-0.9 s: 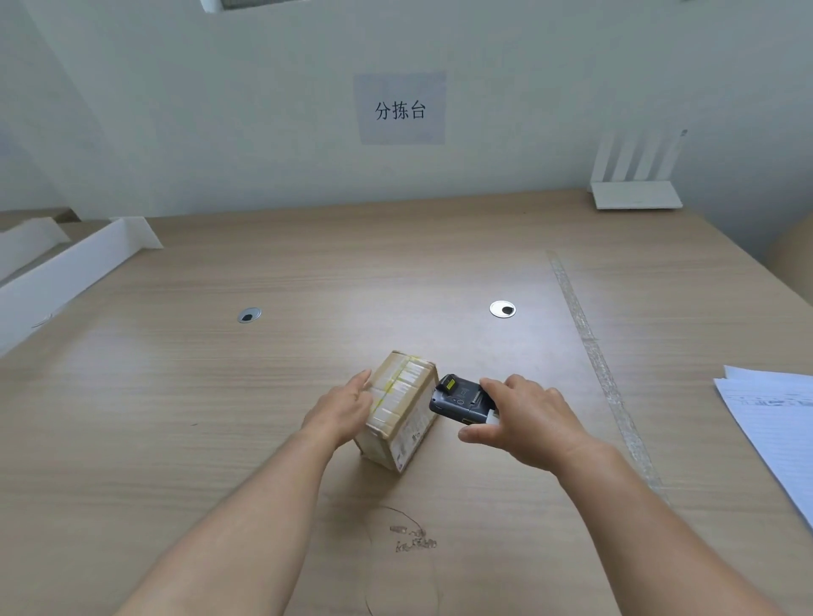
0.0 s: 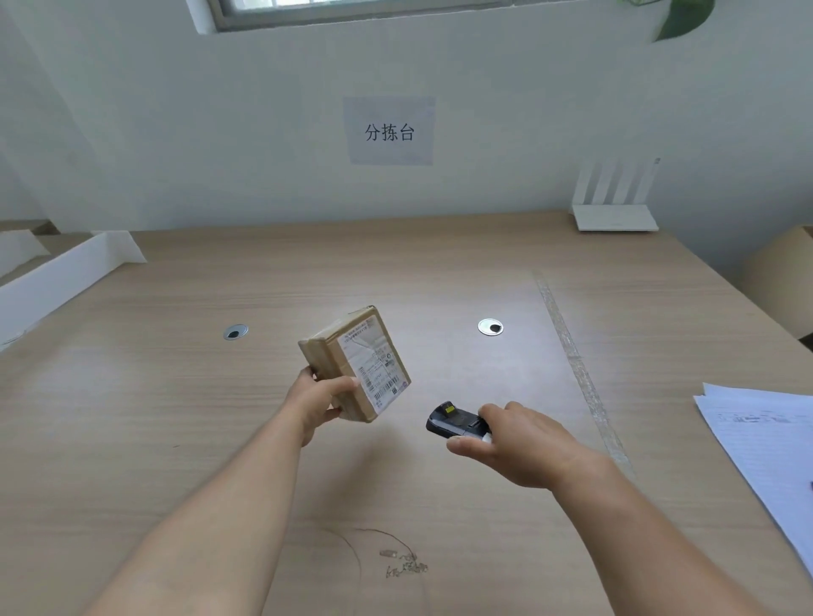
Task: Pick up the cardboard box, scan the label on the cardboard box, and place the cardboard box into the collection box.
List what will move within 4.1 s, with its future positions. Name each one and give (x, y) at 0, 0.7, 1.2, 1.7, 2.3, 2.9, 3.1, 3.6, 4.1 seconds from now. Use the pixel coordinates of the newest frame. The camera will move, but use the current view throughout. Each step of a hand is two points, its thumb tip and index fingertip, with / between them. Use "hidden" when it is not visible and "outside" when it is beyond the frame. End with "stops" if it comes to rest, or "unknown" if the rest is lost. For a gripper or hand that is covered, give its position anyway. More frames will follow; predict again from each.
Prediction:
small cardboard box with white label and yellow tape: (358, 362) (315, 352) (286, 346) (260, 396) outside hidden hidden hidden hidden
black handheld barcode scanner: (460, 423) (447, 457) (447, 469) (425, 485) outside outside hidden hidden hidden
left hand: (356, 385)/(339, 370) (315, 373)/(292, 355) (297, 369)/(265, 354) (267, 421)/(232, 406) outside unknown
right hand: (450, 435)/(484, 432) (441, 467)/(484, 471) (440, 482)/(484, 480) (419, 521)/(444, 478) outside/(161, 596) unknown

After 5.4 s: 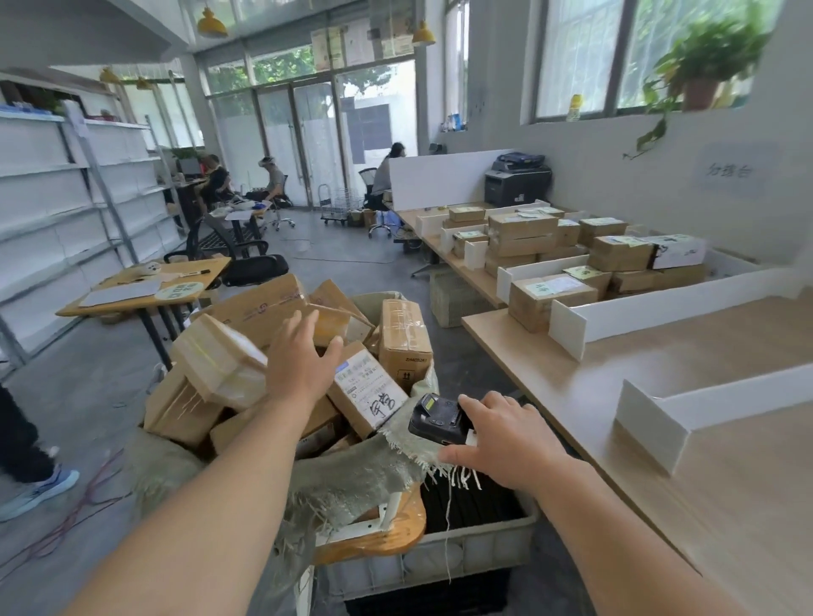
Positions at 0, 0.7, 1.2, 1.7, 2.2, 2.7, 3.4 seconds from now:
black handheld barcode scanner: (442, 420) (670, 476) outside outside outside outside outside
left hand: (335, 335)/(314, 308) (604, 371)/(592, 328) outside outside outside outside outside
right hand: (432, 445)/(454, 385) (658, 501)/(702, 467) outside outside outside outside outside

